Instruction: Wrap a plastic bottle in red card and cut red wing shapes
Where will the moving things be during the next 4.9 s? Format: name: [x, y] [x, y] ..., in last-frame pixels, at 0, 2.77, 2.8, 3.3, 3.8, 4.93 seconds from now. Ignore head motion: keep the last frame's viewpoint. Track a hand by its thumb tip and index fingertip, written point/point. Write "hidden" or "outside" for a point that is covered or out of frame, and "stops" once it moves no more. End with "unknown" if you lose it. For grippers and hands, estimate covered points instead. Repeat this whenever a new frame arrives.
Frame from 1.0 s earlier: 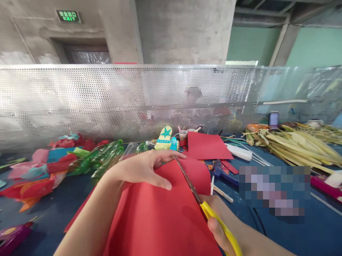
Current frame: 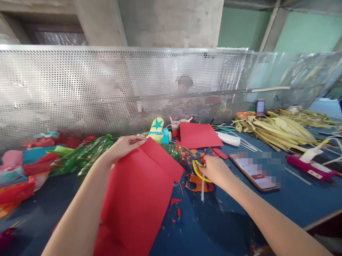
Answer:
yellow-handled scissors: [197, 164] [192, 176] stops
red card sheet: [136, 203] [158, 175] [160, 172] [154, 176] [159, 181] [165, 232]
red card strip: [165, 159] [187, 156] stops
left hand: [148, 143]/[147, 143] [144, 142]/[145, 141] [143, 142]/[145, 140] [143, 143]/[142, 141] [160, 221]/[161, 195] unknown

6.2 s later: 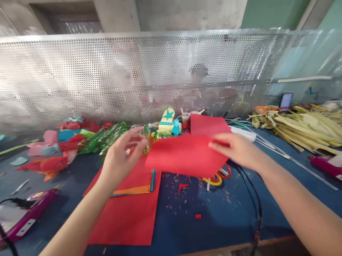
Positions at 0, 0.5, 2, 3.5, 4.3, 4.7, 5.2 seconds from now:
red card sheet: [186, 155] [184, 123] [175, 156] [173, 156] [171, 160] [168, 167] [167, 171]
green plastic bottle with lime cap: [160, 135] [175, 142] [169, 170] [161, 167] [163, 165] [164, 168] [161, 170]
left hand: [144, 140]/[143, 130] [168, 145]/[172, 134] [160, 171]/[162, 163] [153, 186]/[157, 165] [149, 182]/[157, 159] [151, 180]/[154, 166] [153, 180]/[154, 171]
right hand: [208, 145]/[205, 145] [211, 136]/[202, 129] [185, 172]/[178, 163] [185, 184]/[188, 188] [187, 169]/[186, 176] [182, 182]/[186, 172] [181, 170]/[186, 173]

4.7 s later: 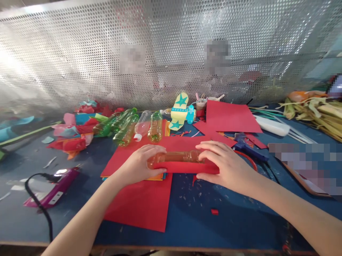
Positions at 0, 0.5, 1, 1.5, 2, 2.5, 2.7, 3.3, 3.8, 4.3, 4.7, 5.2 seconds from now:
red card sheet: [182, 156] [180, 161] [179, 160] [185, 160] [192, 153] [197, 172] [199, 177] [199, 173] [196, 168] [197, 168] [197, 172] [196, 177]
green plastic bottle with lime cap: [176, 157] [173, 159] [172, 157] [174, 158] [174, 153] [176, 164] [177, 166] [178, 164] [178, 161] [177, 161] [177, 163] [177, 167]
left hand: [163, 168]/[166, 154] [166, 169]/[166, 159] [165, 163]/[165, 157] [168, 171]/[182, 160] [185, 169]/[181, 143] [181, 180]/[182, 155] [183, 175]/[182, 156] [184, 174]/[180, 157] [185, 179]/[182, 152] [183, 181]/[182, 151] [182, 175]/[181, 156] [183, 182]/[180, 159]
right hand: [197, 174]/[202, 163] [197, 161]/[203, 166] [196, 160]/[191, 161] [195, 157]/[194, 158] [192, 146]/[193, 147] [193, 161]/[197, 162] [195, 163]/[191, 163] [193, 156]/[193, 160] [199, 149]/[195, 150] [194, 152]/[194, 154] [195, 154]/[195, 160] [193, 162]/[191, 158]

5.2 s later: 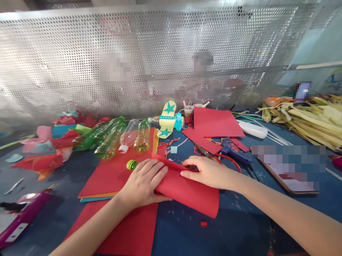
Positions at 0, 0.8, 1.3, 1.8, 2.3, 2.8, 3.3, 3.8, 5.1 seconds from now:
red card sheet: [185, 189] [182, 195] [179, 197] [175, 197] [176, 197] [178, 196] [176, 197] [174, 195] [170, 152]
green plastic bottle with lime cap: [165, 180] [163, 184] [162, 185] [156, 184] [156, 184] [158, 184] [157, 185] [157, 186] [154, 156]
left hand: [171, 196]/[168, 170] [167, 196]/[167, 176] [167, 202]/[163, 174] [148, 186]/[155, 162] [146, 180]/[151, 169] [148, 176]/[155, 163] [148, 177]/[156, 167] [146, 182]/[153, 176] [154, 161]/[152, 142]
right hand: [181, 173]/[180, 169] [185, 178]/[178, 181] [191, 185]/[178, 182] [197, 189]/[177, 185] [194, 187]/[177, 185] [205, 191]/[180, 187] [189, 190]/[181, 184] [183, 199]/[180, 187] [182, 169]/[188, 127]

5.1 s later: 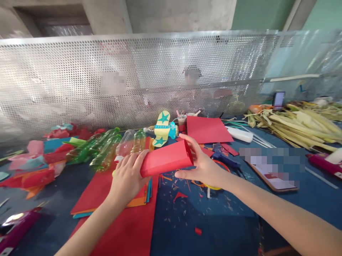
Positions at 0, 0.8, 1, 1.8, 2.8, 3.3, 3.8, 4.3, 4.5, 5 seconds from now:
red card sheet: [165, 159] [188, 151] [193, 144] [192, 142] [199, 142] [199, 143] [199, 138] stops
green plastic bottle with lime cap: [150, 164] [170, 164] [173, 158] [175, 155] [185, 159] [185, 159] [186, 154] [186, 149] [185, 150] [185, 147]
left hand: [150, 169]/[148, 151] [176, 173]/[164, 150] [183, 165]/[170, 144] [175, 157]/[178, 138] [176, 162]/[186, 145] [181, 167]/[191, 149] [181, 165]/[189, 147] [183, 163]/[181, 146] [181, 161]/[180, 144] [177, 157]/[178, 140]
right hand: [176, 175]/[180, 136] [175, 169]/[174, 152] [185, 151]/[188, 137] [198, 138]/[196, 134] [198, 138]/[202, 128] [197, 138]/[200, 130] [199, 135]/[196, 128] [203, 130]/[201, 130] stops

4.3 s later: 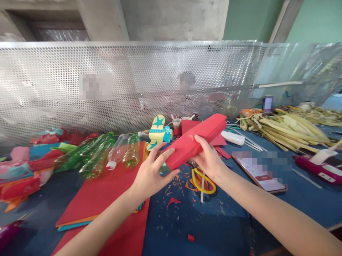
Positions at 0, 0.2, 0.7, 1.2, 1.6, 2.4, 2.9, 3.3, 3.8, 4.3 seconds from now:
red card sheet: [194, 142] [194, 142] [193, 142] [193, 139] [193, 138] [192, 141] [190, 143] [190, 143] [188, 146] [181, 155]
green plastic bottle with lime cap: [179, 154] [178, 155] [178, 152] [178, 152] [177, 151] [177, 154] [176, 155] [176, 156] [174, 159] [169, 172]
left hand: [176, 168]/[174, 151] [174, 167]/[174, 149] [170, 162]/[172, 145] [167, 161]/[171, 144] [170, 164]/[172, 145] [170, 164]/[180, 152] [168, 164]/[179, 155] [167, 165]/[178, 156] [160, 155]/[165, 142] [178, 173]/[171, 152]
right hand: [195, 135]/[194, 135] [195, 135]/[192, 136] [195, 135]/[192, 136] [195, 135]/[193, 132] [197, 134]/[195, 132] [196, 136]/[198, 134] [193, 138]/[196, 137] [189, 139]/[192, 136] [188, 141]/[190, 137] [179, 153]/[181, 140]

